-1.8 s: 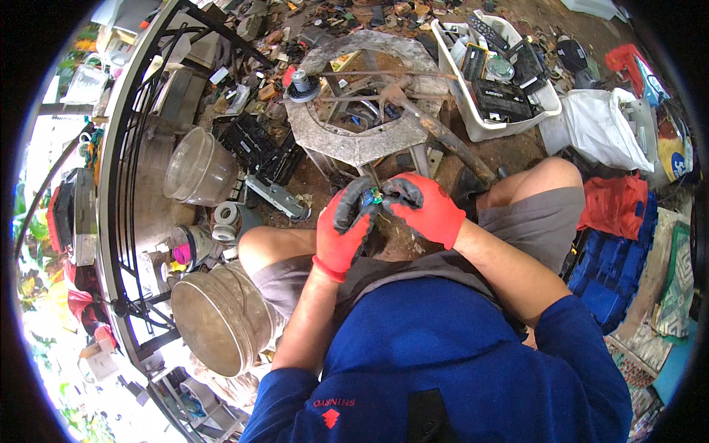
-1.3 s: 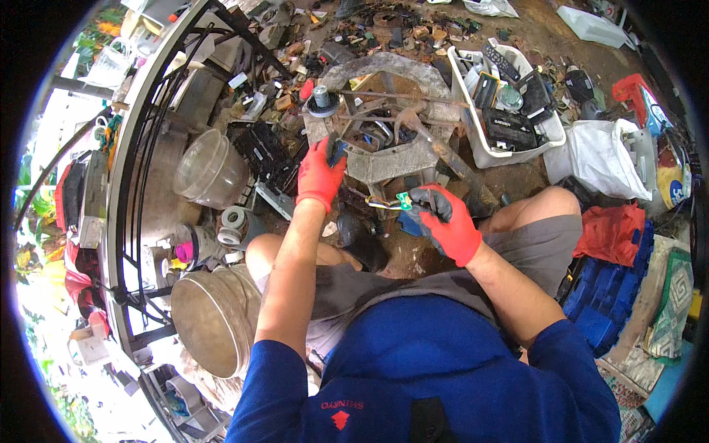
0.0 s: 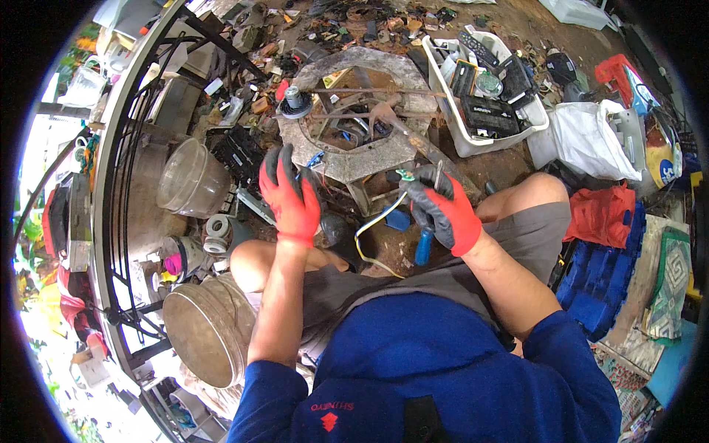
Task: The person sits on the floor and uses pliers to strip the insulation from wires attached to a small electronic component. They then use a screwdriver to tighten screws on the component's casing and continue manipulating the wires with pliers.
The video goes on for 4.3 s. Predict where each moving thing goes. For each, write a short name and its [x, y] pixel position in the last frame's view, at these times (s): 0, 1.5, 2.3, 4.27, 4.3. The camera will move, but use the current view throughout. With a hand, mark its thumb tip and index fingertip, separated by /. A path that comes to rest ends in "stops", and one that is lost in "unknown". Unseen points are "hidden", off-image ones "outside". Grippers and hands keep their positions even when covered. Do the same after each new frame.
small green circuit board with wires: [405, 176] [315, 212] [346, 223] hidden hidden
blue-handled screwdriver: [427, 230] [431, 245] hidden hidden hidden
left hand: [304, 178]/[288, 149] [315, 218]/[312, 204] [341, 228]/[346, 217] [393, 185]/[384, 177] [392, 184]/[383, 178]
right hand: [415, 192]/[406, 184] [404, 211]/[408, 209] [483, 280]/[486, 253] [504, 178]/[495, 155] [506, 181]/[497, 158]

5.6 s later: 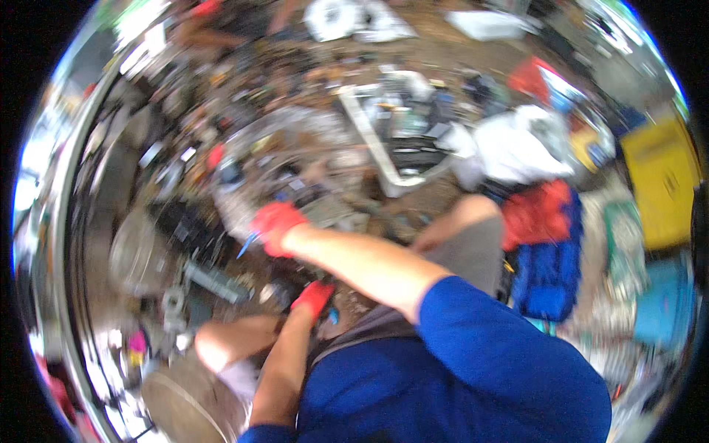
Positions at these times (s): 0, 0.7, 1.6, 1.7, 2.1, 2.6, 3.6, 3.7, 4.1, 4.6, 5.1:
small blue component with blue and red wires: [253, 237] [593, 255] hidden hidden hidden hidden hidden hidden hidden hidden hidden
yellow-handled pliers: hidden hidden hidden hidden hidden hidden [354, 274] [369, 280] [374, 281] [382, 283] [365, 284]
left hand: [332, 282]/[329, 285] [336, 276]/[331, 268] [401, 280]/[393, 259] [397, 284]/[390, 262] [389, 289]/[381, 266] [382, 296]/[373, 271] [367, 312]/[372, 296] [343, 302]/[350, 287] [295, 278]/[320, 277] [301, 286]/[307, 272] [296, 283]/[296, 271]
right hand: [271, 238]/[272, 233] [576, 288]/[576, 267] [664, 369]/[659, 380] [654, 359]/[651, 370] [655, 358]/[651, 368] [558, 321]/[573, 295] [358, 265]/[340, 267] [371, 280]/[345, 267] [367, 330]/[328, 275] [392, 278]/[372, 280] [375, 313]/[357, 283]

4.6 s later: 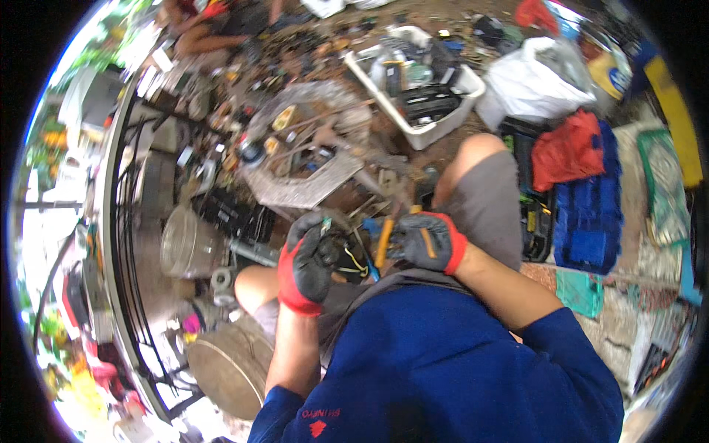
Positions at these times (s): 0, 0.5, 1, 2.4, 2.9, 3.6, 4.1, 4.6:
small green circuit board with wires: [327, 225] [318, 219] [317, 214] [303, 197] [297, 196] [335, 214] [338, 215] [340, 216]
yellow-handled pliers: [397, 227] [378, 229] [371, 239] stops
left hand: [313, 234]/[318, 221] [308, 232]/[309, 222] [316, 231]/[308, 212] [294, 218]/[294, 193] [285, 217]/[285, 193] [324, 239]/[329, 209] [329, 240]/[328, 212] [332, 241]/[332, 212]
right hand: [405, 221]/[386, 225] [390, 257]/[372, 230] [385, 265]/[371, 244] [383, 260]/[369, 233] [382, 261]/[367, 232] [387, 263]/[370, 234] [385, 262]/[369, 232] [387, 259]/[373, 228]

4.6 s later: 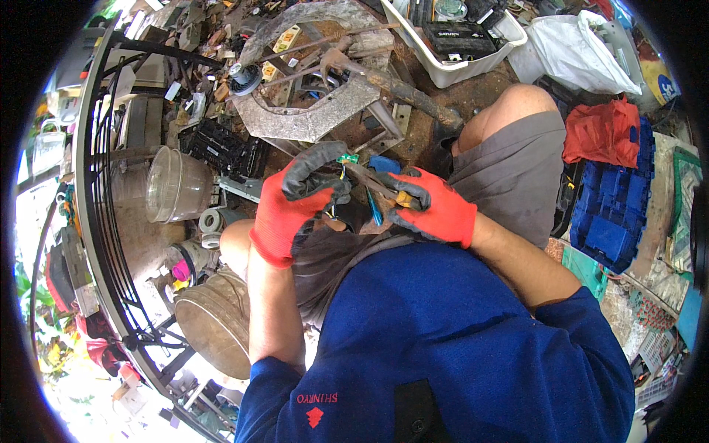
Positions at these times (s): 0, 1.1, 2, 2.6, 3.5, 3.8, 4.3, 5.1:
small green circuit board with wires: [349, 158] [349, 160] [352, 167] [356, 164] [353, 162] [350, 162] [358, 162] [284, 203]
yellow-handled pliers: [380, 187] [376, 189] [379, 195] [379, 190] [380, 189] [381, 190] [386, 191] [413, 179]
left hand: [336, 190]/[338, 153] [345, 200]/[335, 156] [331, 195]/[341, 161] [335, 195]/[338, 159] [342, 192]/[340, 161] [339, 192]/[339, 158] [349, 198]/[348, 161] [295, 250]/[294, 224]
right hand: [400, 214]/[387, 174] [394, 215]/[382, 174] [391, 223]/[380, 198] [391, 217]/[382, 182] [394, 218]/[386, 178] [396, 209]/[391, 165] [392, 218]/[388, 194] [415, 210]/[399, 189]

